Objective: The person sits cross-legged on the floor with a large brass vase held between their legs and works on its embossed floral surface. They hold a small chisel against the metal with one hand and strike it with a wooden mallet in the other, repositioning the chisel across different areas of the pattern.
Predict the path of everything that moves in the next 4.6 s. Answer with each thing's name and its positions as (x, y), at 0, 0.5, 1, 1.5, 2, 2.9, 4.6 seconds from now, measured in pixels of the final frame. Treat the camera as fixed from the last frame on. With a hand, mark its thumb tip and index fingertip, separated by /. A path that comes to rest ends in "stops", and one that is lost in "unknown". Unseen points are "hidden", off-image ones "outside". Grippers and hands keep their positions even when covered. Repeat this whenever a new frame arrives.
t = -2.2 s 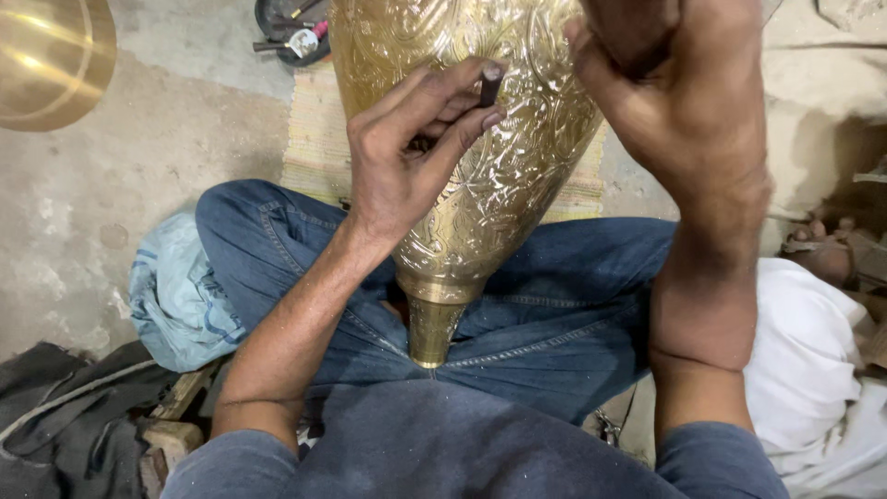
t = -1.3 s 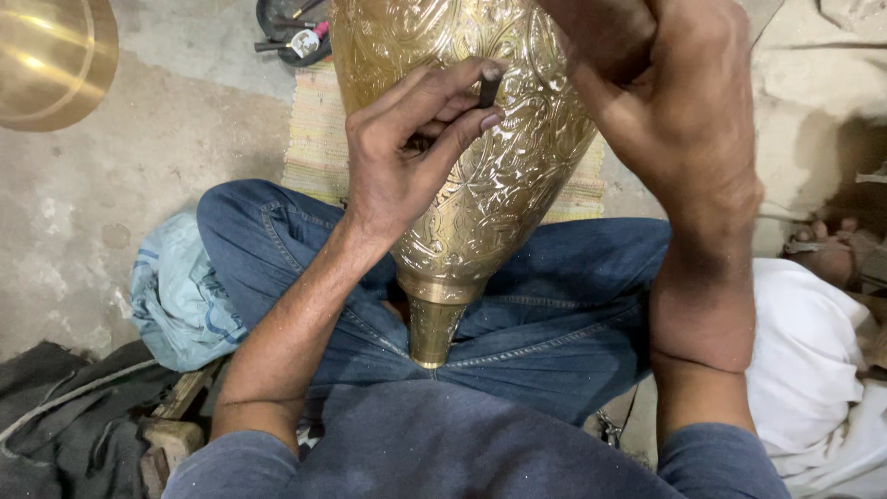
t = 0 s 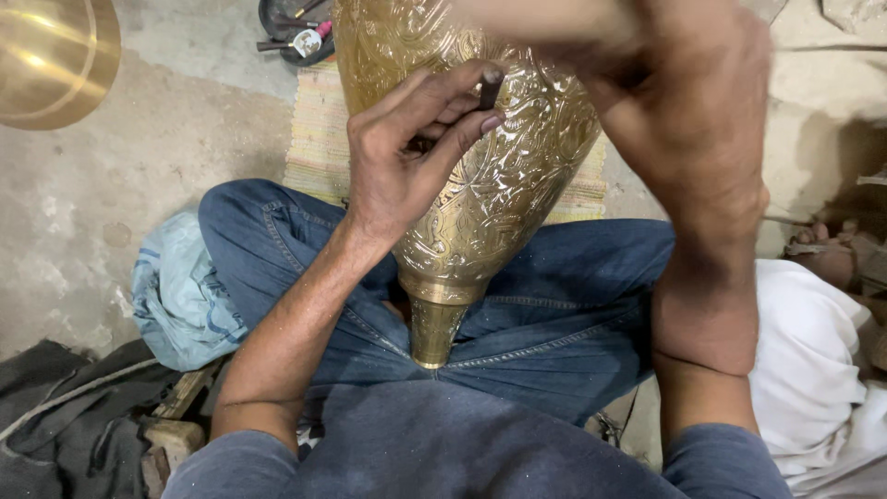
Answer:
wooden mallet: (589, 25) (642, 39) (646, 30) (626, 35) (639, 29) (615, 34) outside
left hand: (487, 123)/(477, 90) (486, 121)/(480, 83) (482, 121)/(475, 73) (486, 127)/(477, 88) (485, 122)/(476, 83) (483, 121)/(472, 89) (596, 410)/(644, 376)
right hand: (590, 72)/(611, 17) (613, 57)/(639, 24) (579, 64)/(596, 22) (639, 75)/(621, 45) (591, 43)/(622, 30) (574, 40)/(613, 13) outside

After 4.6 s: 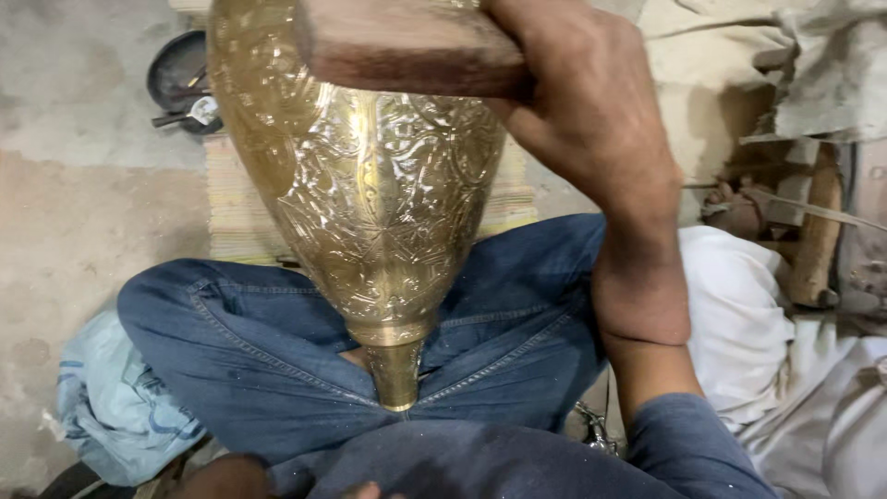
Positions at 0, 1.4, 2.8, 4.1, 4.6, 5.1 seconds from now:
large embossed brass vase: (363, 139) (363, 139) (363, 139) (363, 139) (348, 120) (349, 120)
small dark metal chisel: hidden (378, 109) (378, 122) (189, 56) (195, 112) (199, 139)
wooden mallet: (457, 53) (483, 49) (482, 57) outside (496, 7) (493, 17)
left hand: outside (382, 141)/(368, 116) (380, 144)/(373, 101) (223, 82)/(170, 32) (211, 138)/(229, 118) (212, 133)/(216, 114)
right hand: (495, 85)/(492, 17) (483, 56)/(501, 14) (496, 37)/(498, 14) (398, 33)/(453, 5) outside/(471, 17) outside

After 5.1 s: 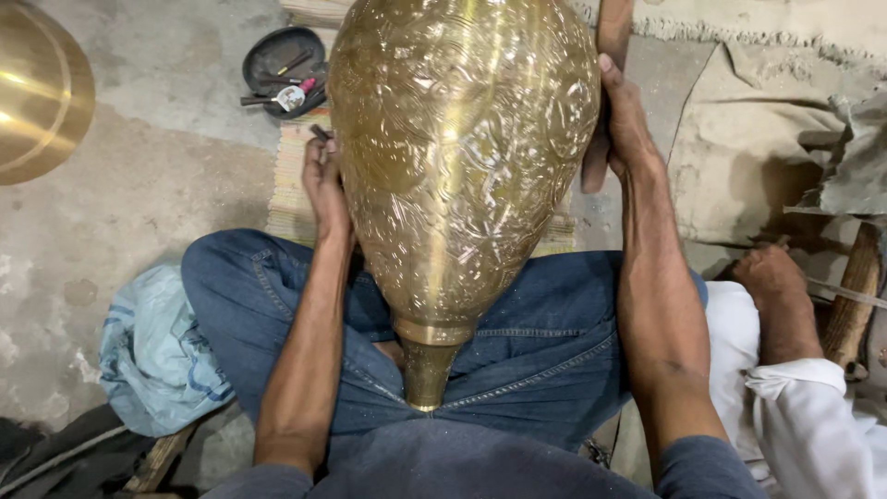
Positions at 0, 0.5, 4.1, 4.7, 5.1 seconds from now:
small dark metal chisel: (322, 134) (362, 72) (529, 66) (531, 81) (540, 89)
wooden mallet: (607, 76) (687, 14) hidden (646, 44) (688, 57)
left hand: (334, 131)/(341, 115) (396, 85)/(386, 66) (537, 96)/(526, 56) (538, 105)/(527, 66) (546, 106)/(535, 68)
right hand: (601, 39)/(572, 52) (640, 34)/(679, 1) unknown

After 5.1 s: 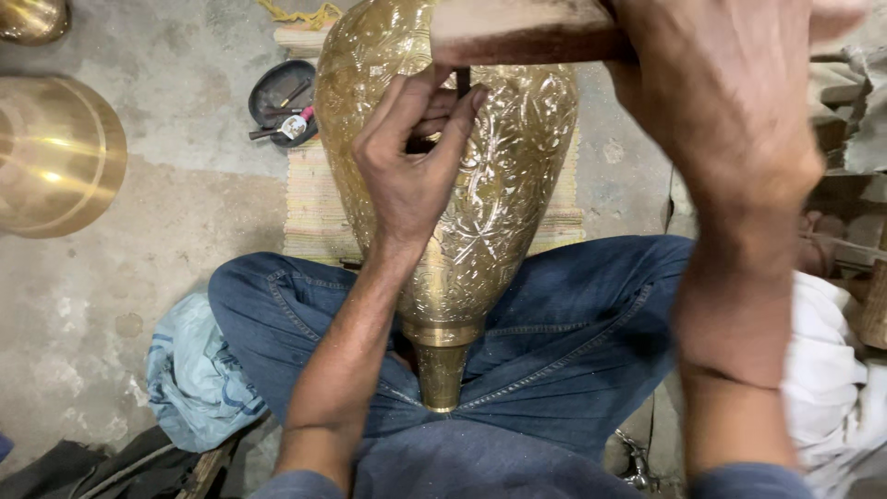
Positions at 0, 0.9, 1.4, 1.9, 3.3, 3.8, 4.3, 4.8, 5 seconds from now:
small dark metal chisel: (463, 82) (531, 102) (531, 99) (532, 101) (536, 103) (537, 105) stops
wooden mallet: (596, 30) (637, 61) (666, 71) (668, 76) (625, 76) (642, 82) (647, 85) (659, 87) (649, 84)
left hand: (472, 97)/(454, 63) (525, 132)/(531, 95) (522, 131)/(527, 94) (527, 132)/(530, 95) (528, 135)/(539, 93) (529, 137)/(540, 93) (522, 138)/(530, 98) (527, 140)/(531, 103) (526, 140)/(536, 101)
right hand: (628, 22)/outside (643, 72)/(686, 42) (615, 69)/(637, 64) (620, 76)/(630, 78) (606, 85)/(624, 78) (599, 76)/(627, 85) (608, 75)/(624, 68) (603, 86)/(626, 93) (608, 82)/(635, 97)

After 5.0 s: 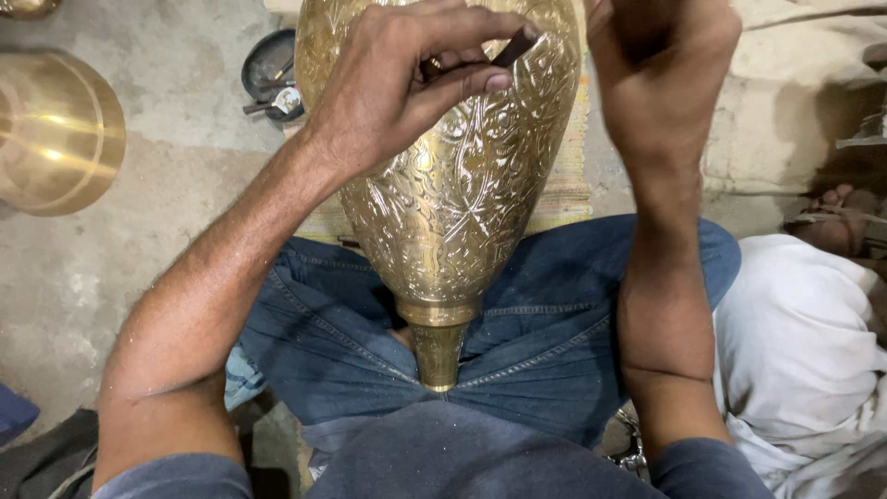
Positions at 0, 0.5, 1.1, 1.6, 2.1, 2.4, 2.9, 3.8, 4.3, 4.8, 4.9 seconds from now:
small dark metal chisel: (513, 50) (513, 54) (514, 59) (490, 35) (493, 33) (494, 34) (495, 34) (498, 42) (493, 47) outside (384, 9)
wooden mallet: (644, 19) (648, 21) (589, 32) (611, 12) (617, 11) (638, 20) (650, 20) (625, 29) (615, 35) (615, 13) (559, 5)
left hand: (501, 85)/(511, 39) (498, 87)/(514, 42) (501, 86)/(510, 46) (484, 67)/(491, 22) (481, 74)/(490, 22) (488, 71)/(491, 20) (485, 74)/(492, 29) (480, 80)/(486, 41) (474, 82)/(485, 36) (412, 34)/outside (409, 40)/(381, 4)
right hand: (598, 19)/(629, 35) (601, 9)/outside (603, 24)/(637, 6) (631, 37)/outside (627, 31)/(644, 8) (608, 42)/(641, 36) (599, 30)/(630, 1) (582, 32)/outside (592, 51)/(600, 17) (606, 32)/(630, 15) (588, 35)/(605, 8)

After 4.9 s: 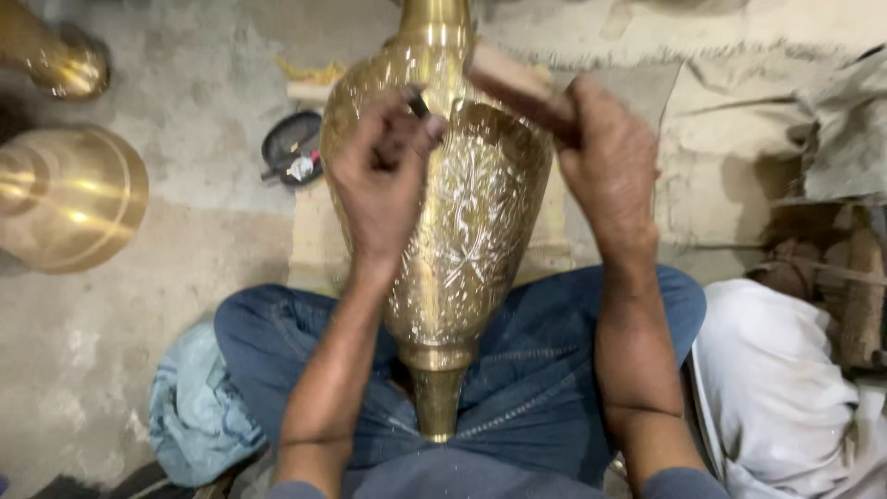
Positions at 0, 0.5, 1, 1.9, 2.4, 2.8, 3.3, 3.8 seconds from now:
small dark metal chisel: (417, 105) (462, 121) (490, 109) (493, 108) (501, 113) (499, 135) (503, 129) (503, 129)
wooden mallet: (543, 103) (549, 114) (576, 48) (561, 83) (574, 87) (561, 106) (564, 103) (574, 92)
left hand: (435, 127)/(415, 102) (466, 139)/(456, 108) (486, 136)/(483, 115) (490, 132)/(490, 103) (498, 141)/(503, 103) (497, 161)/(492, 137) (497, 153)/(497, 123) (495, 156)/(505, 122)
right hand: (566, 123)/(577, 105) (554, 120)/(560, 98) (589, 69)/(602, 42) (569, 90)/(585, 86) (584, 95)/(589, 99) (574, 106)/(595, 115) (563, 107)/(587, 101) (577, 115)/(594, 96)

